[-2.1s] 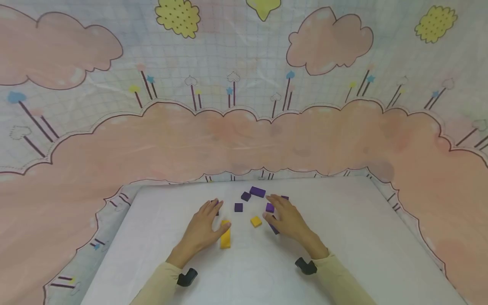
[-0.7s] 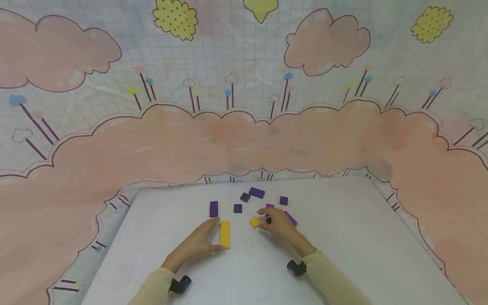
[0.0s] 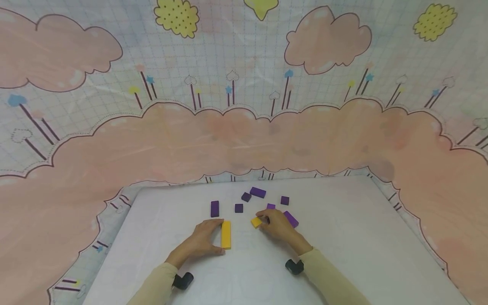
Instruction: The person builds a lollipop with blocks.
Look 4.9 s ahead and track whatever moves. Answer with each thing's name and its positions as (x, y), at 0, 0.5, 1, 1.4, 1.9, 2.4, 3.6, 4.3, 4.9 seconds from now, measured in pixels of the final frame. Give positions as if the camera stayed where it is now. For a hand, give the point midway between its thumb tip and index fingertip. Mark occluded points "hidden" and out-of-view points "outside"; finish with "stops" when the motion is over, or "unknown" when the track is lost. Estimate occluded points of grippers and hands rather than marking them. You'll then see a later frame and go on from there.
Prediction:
long yellow block: (226, 235) (226, 235) (227, 237) (232, 238) (245, 241) (255, 242) (258, 245) stops
left hand: (220, 236) (220, 235) (222, 236) (227, 238) (240, 241) (249, 243) stops

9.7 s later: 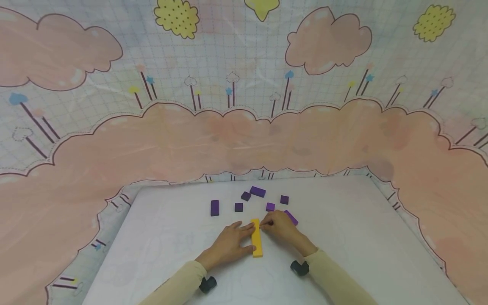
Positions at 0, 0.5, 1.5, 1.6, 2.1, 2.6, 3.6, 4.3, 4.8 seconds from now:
purple rectangular block: (274, 224) (274, 224) (274, 224) (274, 224) (274, 225) (275, 224) (275, 224) (273, 216) (267, 211)
right hand: (256, 227) (256, 227) (271, 226) (272, 228) (275, 231) (275, 232) (275, 231) (275, 223) (269, 217)

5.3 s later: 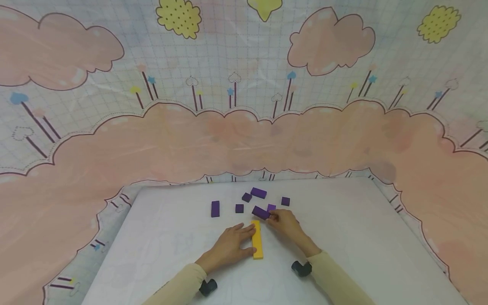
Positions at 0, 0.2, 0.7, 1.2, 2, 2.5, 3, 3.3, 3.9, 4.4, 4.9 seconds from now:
right hand: (263, 217) (260, 218) (259, 216) (257, 217) (256, 218) (257, 218) (257, 218) (257, 218) (264, 210) (272, 207) (272, 205)

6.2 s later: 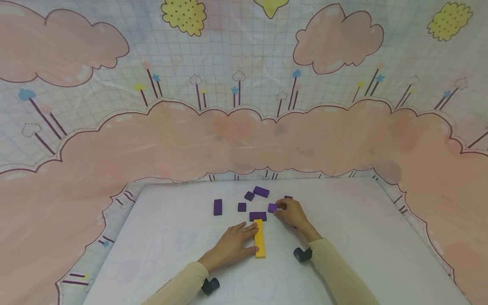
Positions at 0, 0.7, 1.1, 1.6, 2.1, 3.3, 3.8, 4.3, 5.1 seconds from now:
small bright purple square block: (272, 208) (267, 206) (264, 205) (263, 207) stops
right hand: (270, 208) (265, 207) (262, 206) (260, 207) (261, 206) (259, 206) (264, 206) (261, 211) (259, 212)

